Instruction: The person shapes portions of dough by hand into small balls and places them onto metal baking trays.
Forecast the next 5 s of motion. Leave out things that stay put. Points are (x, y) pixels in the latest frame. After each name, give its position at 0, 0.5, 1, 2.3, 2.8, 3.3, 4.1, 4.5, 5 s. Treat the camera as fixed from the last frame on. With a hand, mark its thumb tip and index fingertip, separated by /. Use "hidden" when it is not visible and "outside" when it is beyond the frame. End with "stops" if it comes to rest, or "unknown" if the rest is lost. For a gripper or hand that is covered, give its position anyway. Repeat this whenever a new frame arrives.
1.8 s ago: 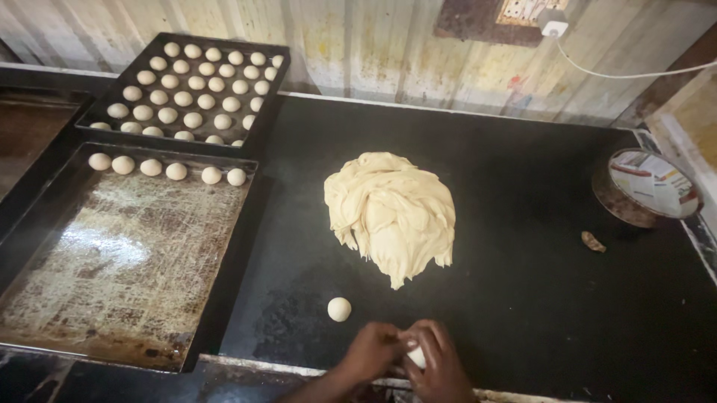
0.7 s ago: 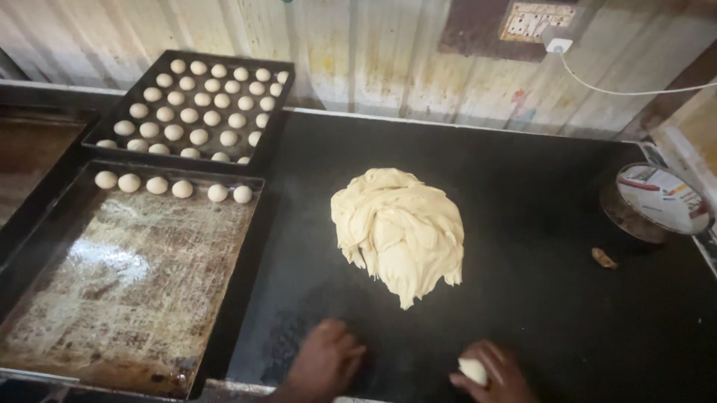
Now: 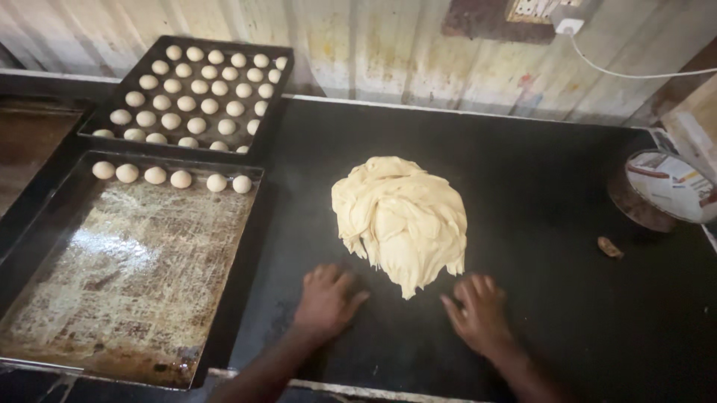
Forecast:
small dough ball: hidden hidden hidden (35, 363) (59, 284) (80, 217) stops
small dough ball: (438, 330) (262, 257) (95, 188) stops
small dough ball: hidden hidden hidden hidden hidden hidden (502, 362) (496, 339) hidden
left hand: (360, 303)/(346, 292) (374, 298)/(358, 284) (355, 341)/(362, 331) (88, 360)/(75, 346) (94, 221)/(91, 211) (196, 233)/(194, 222) (426, 283)/(422, 273) (473, 334)/(461, 322) (336, 322)/(331, 319)
right hand: (446, 305)/(459, 302) (454, 282)/(462, 287) (473, 364)/(482, 323) (127, 217)/(119, 210) (302, 272)/(304, 260) (417, 315)/(455, 293) (511, 356)/(483, 345) (490, 321)/(489, 323) (489, 347)/(503, 342)

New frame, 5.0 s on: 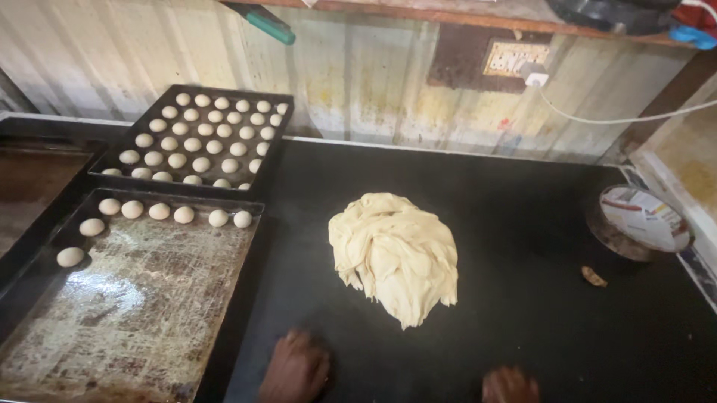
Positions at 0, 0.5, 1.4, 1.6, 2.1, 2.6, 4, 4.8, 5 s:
small dough ball: hidden hidden (477, 377) (443, 293) (446, 295) (460, 382) hidden (471, 357) (471, 357)
small dough ball: hidden hidden hidden hidden (355, 348) hidden hidden (350, 363) (331, 372)
left hand: (326, 362)/(321, 359) (342, 359)/(330, 339) (350, 383)/(348, 372) (382, 311)/(367, 303) (361, 355)/(362, 343) (398, 327)/(388, 324) (373, 346)/(359, 330) (349, 364)/(344, 346) (273, 344)/(274, 339)
right hand: (483, 384)/(496, 378) (478, 367)/(484, 366) (470, 374)/(479, 374) (440, 302)/(455, 303) (439, 302)/(443, 284) (439, 377)/(446, 375) (450, 333)/(465, 334) (514, 354)/(505, 352) (480, 361)/(489, 345)

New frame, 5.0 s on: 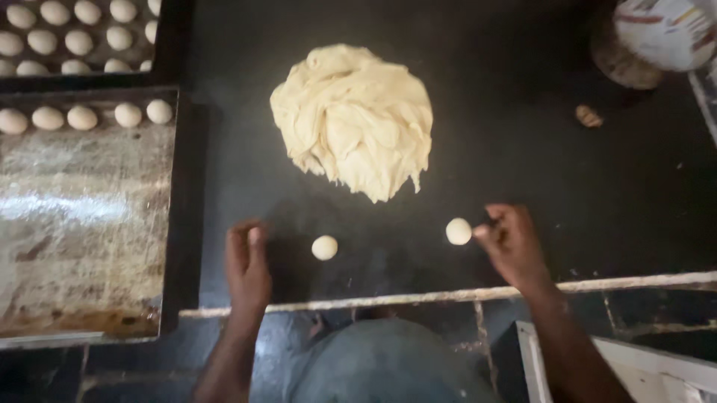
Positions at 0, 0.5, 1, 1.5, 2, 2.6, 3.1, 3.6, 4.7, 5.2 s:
small dough ball: (458, 232) (466, 237) (482, 251) (475, 229) (473, 230) (471, 231) (274, 233) outside (6, 194) (6, 194)
small dough ball: (325, 247) (331, 245) (336, 242) (319, 239) (325, 236) (232, 250) (132, 264) outside (2, 230) (2, 230)
left hand: (258, 228)/(260, 222) (389, 203)/(380, 181) (354, 242)/(332, 225) (338, 243)/(323, 224) (341, 232)/(326, 220) (354, 256)/(354, 246) (158, 272)/(129, 249) (20, 302)/outside (47, 245)/(33, 230) (416, 229)/(423, 192)
right hand: (481, 226)/(493, 209) (453, 238)/(465, 227) (458, 250)/(481, 225) (459, 224)/(468, 216) (480, 212)/(488, 209) (465, 245)/(466, 222) (302, 242)/(291, 214) outside (410, 208)/(434, 192) (425, 218)/(431, 206)

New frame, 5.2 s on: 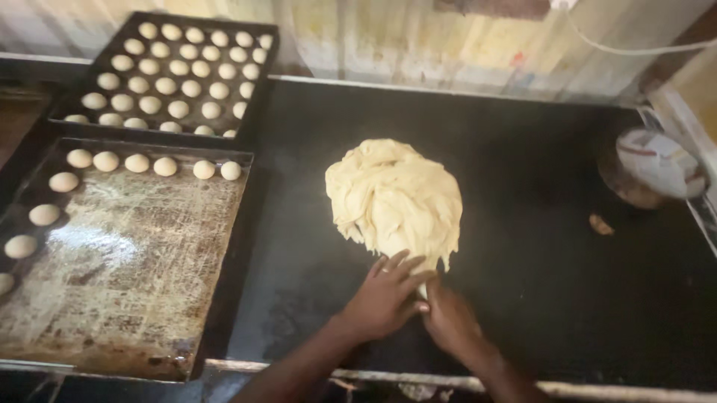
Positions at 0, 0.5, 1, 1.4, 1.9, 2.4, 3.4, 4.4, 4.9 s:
small dough ball: (423, 290) (485, 320) (448, 251) (473, 295) (488, 341) hidden hidden hidden hidden
small dough ball: hidden hidden (419, 273) (349, 307) (326, 331) hidden hidden hidden hidden
left hand: (421, 310)/(428, 275) (432, 263)/(420, 262) (428, 299)/(422, 281) (362, 309)/(350, 309) (340, 327)/(333, 318) (369, 333)/(357, 317) (353, 317)/(343, 300) unknown
right hand: (423, 300)/(427, 288) (517, 313)/(490, 310) (445, 252)/(454, 243) (454, 292)/(467, 277) (463, 355)/(467, 344) (443, 319)/(458, 314) (459, 302)/(472, 302) outside outside

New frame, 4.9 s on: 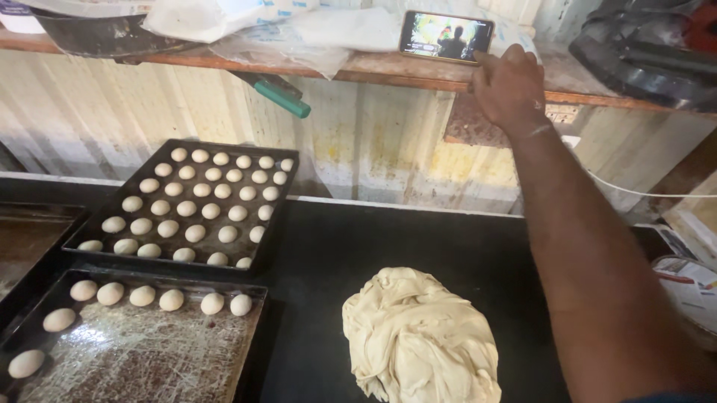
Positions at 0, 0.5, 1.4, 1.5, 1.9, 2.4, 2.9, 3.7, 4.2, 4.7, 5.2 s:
right hand: (480, 70)/(477, 55) (492, 117)/(497, 104) outside outside outside outside outside outside outside outside outside

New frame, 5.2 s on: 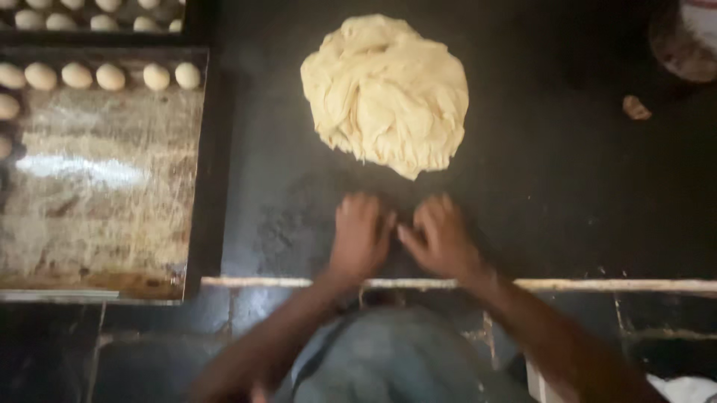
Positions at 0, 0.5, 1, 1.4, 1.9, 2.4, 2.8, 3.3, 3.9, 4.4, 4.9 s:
small dough ball: (442, 192) (457, 200) (474, 209) (498, 232) (378, 219) (242, 207) (37, 85) (66, 92) stops
small dough ball: hidden hidden hidden (386, 245) (63, 263) (16, 266) (7, 255) (7, 255) (7, 255) (7, 255) hidden
left hand: (385, 226)/(378, 221) (375, 242)/(374, 234) (395, 211)/(380, 207) (388, 249)/(386, 229) (76, 260)/(23, 254) (12, 267)/outside (35, 317)/(28, 318) (36, 262)/(12, 251) (165, 179)/(137, 138) (464, 223)/(463, 158) (435, 218)/(412, 172)
right hand: (408, 237)/(423, 227) (433, 240)/(443, 233) (488, 198)/(486, 196) (480, 240)/(483, 221) (373, 233)/(365, 206) (230, 225)/(212, 199) outside (167, 141)/(164, 134) (425, 219)/(426, 212) (452, 168)/(401, 156) (462, 209)/(492, 157)

